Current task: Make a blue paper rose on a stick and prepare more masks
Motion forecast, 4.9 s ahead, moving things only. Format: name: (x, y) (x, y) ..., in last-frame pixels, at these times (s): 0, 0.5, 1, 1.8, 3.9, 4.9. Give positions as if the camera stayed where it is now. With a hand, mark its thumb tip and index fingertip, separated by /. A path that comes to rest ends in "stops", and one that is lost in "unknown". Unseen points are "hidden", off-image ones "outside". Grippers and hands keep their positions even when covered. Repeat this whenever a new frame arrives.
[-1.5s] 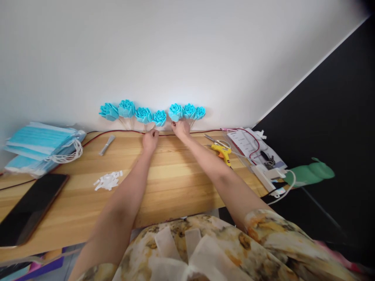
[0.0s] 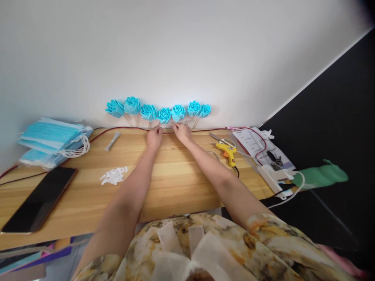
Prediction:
right hand: (173, 124)/(174, 128) (158, 123)/(161, 128) (161, 117)/(163, 122) (164, 120)/(166, 124) outside (229, 158)/(232, 148)

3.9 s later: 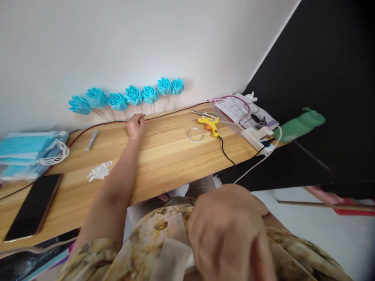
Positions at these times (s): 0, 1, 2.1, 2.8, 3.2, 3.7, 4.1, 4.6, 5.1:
yellow glue gun: (210, 124) (208, 121) (226, 96) (204, 119) (204, 113) (209, 112) (214, 119) stops
white-handled scissors: (204, 115) (204, 115) (205, 115) (171, 134) (179, 136) stops
left hand: (140, 118)/(145, 115) (143, 123)/(147, 120) (215, 122)/(212, 125) (170, 145)/(171, 146) (179, 149)/(179, 150) (178, 148)/(179, 151) (179, 149)/(181, 150) (209, 130)/(206, 132) (211, 128)/(207, 126)
right hand: outside (212, 129)/(214, 119) (236, 98)/(231, 100) (202, 130)/(201, 128) (201, 121)/(202, 121) (204, 121)/(204, 122) (231, 122)/(231, 121) (228, 127)/(229, 127) (227, 127)/(227, 127)

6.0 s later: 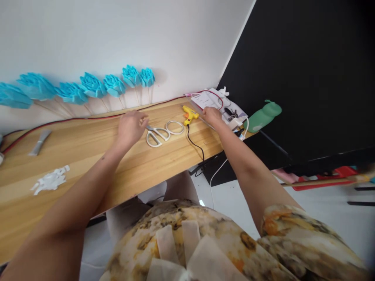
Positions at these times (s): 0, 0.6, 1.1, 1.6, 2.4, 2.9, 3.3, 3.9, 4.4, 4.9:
thin white tape roll: (175, 127) (175, 127) (169, 126) (124, 143) (115, 143) (119, 148) (118, 144) (119, 145) (105, 161) hidden
left hand: (147, 119)/(148, 118) (141, 142)/(143, 145) (142, 145)/(144, 148) (123, 147)/(135, 148) (114, 144)/(123, 152) (123, 144)/(130, 153) (115, 140)/(121, 150) (111, 131)/(112, 149) (101, 155)/(114, 154) outside
right hand: (206, 116)/(204, 114) (194, 135)/(192, 133) (175, 131)/(174, 132) (147, 126)/(153, 137) (135, 123)/(142, 136) (130, 131)/(143, 142) (137, 121)/(139, 133) (160, 111)/(151, 117) (119, 146)/(119, 144) (100, 169)/(94, 169)

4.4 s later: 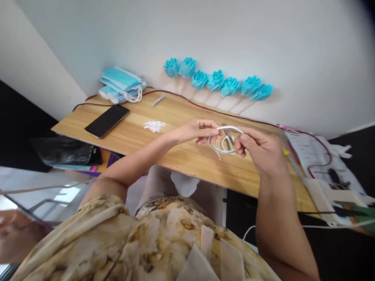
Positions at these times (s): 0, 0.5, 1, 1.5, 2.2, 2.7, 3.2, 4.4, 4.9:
thin white tape roll: (227, 140) (41, 159) (48, 138) (55, 115) (189, 138) (191, 140) (200, 149) (253, 137) (253, 137)
left hand: (222, 134)/(217, 138) (59, 139)/(66, 142) unknown
right hand: (233, 135)/(225, 133) (205, 141)/(196, 138) (203, 148)/(195, 146) (196, 149)/(187, 145) (217, 143)/(201, 149) (217, 136)/(205, 148) (220, 137)/(210, 147) unknown

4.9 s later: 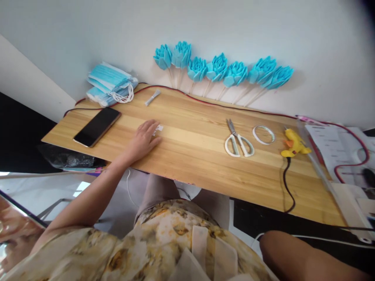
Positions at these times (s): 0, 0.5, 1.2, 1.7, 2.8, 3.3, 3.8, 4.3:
white-handled scissors: (237, 140) (237, 140) (234, 137) (246, 143) (258, 142) stops
small bunch of blue masks: hidden hidden hidden hidden (222, 119) (212, 125) (208, 121) (198, 118)
left hand: (159, 137)/(159, 124) (126, 86)/(124, 74) (116, 80)/(114, 81) unknown

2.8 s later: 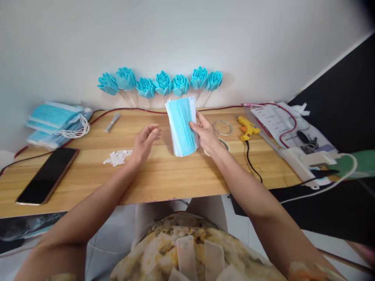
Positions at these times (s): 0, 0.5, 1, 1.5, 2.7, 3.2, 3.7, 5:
small bunch of blue masks: (182, 126) (174, 135) (170, 133) (160, 132) (166, 134) (157, 130) (150, 125) (160, 133)
single blue mask sheet: hidden hidden hidden (198, 109) (180, 158) stops
single blue mask sheet: hidden hidden hidden hidden (180, 130) (191, 123) (178, 136) (181, 142)
left hand: (161, 130)/(162, 128) (167, 135)/(168, 137) (163, 130)/(163, 133) (156, 128)/(156, 128) (162, 130)/(166, 131) (154, 125)/(156, 125) (143, 120)/(147, 118) (156, 125)/(161, 132)
right hand: (186, 122)/(188, 109) (182, 127)/(178, 128) (179, 131)/(181, 133) (208, 114)/(214, 101) (179, 133)/(186, 143) (196, 116)/(197, 121) (177, 142)/(175, 139) (196, 119)/(199, 123)

